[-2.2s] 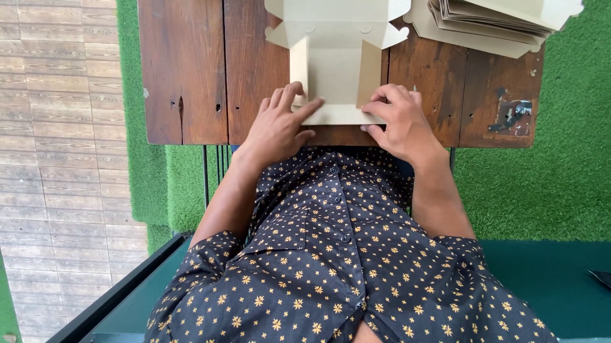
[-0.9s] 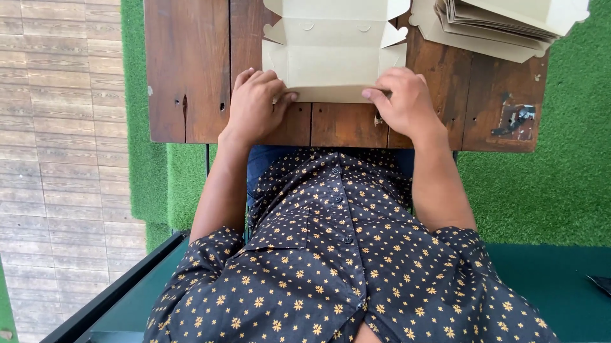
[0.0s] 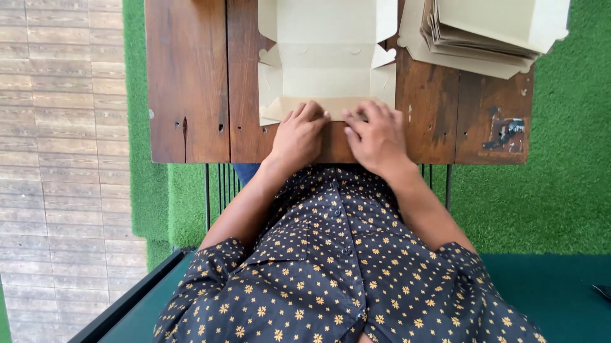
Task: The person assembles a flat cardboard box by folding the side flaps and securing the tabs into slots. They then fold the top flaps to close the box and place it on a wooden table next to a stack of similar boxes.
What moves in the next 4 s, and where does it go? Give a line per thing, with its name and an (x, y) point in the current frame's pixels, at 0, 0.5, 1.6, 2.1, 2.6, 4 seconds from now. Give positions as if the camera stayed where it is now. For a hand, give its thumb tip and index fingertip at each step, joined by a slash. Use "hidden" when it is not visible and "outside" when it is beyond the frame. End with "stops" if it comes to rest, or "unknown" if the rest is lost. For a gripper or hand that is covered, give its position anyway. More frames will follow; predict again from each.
kraft cardboard clamshell box blank: (327, 52) (329, 58) (336, 101) (340, 125) (333, 131) (349, 59)
left hand: (324, 126)/(327, 123) (308, 147)/(309, 134) (269, 100)/(287, 70) (278, 100)/(293, 94) (274, 95)/(297, 86) (329, 113)/(331, 82)
right hand: (350, 131)/(346, 118) (391, 75)/(403, 42) (376, 87)/(378, 75) (391, 93)/(377, 87) (344, 124)/(343, 94) (419, 45)/(417, 49)

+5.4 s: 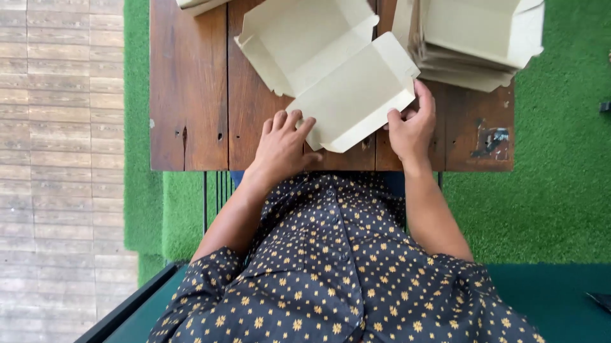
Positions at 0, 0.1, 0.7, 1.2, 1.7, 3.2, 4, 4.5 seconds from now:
kraft cardboard clamshell box blank: (327, 71) (329, 71) (313, 71) (319, 72) stops
left hand: (318, 162)/(313, 121) (308, 155)/(301, 122) (302, 152)/(302, 144) (311, 164)/(302, 145) (306, 133)/(298, 115) (296, 126)/(296, 118) (294, 126)/(289, 110) (296, 131)/(286, 112)
right hand: (395, 115)/(416, 82) (391, 124)/(405, 98) (355, 142)/(362, 129) (351, 150)/(360, 143) (335, 141)/(342, 111) (358, 124)/(352, 118) (354, 137)/(353, 119) (347, 129)/(351, 99)

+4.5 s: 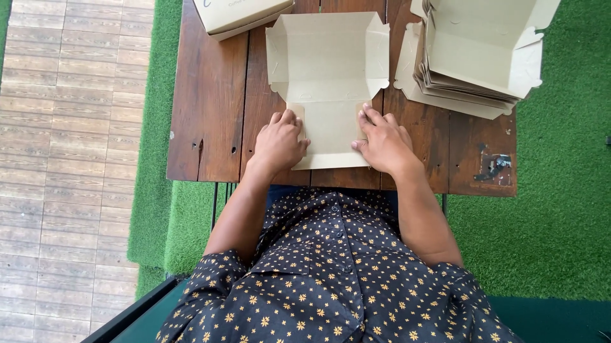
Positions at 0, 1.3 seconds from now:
kraft cardboard clamshell box blank: (328, 93) (325, 109)
left hand: (306, 144)/(298, 126) (291, 106)/(280, 92)
right hand: (356, 144)/(361, 116) (374, 112)/(385, 93)

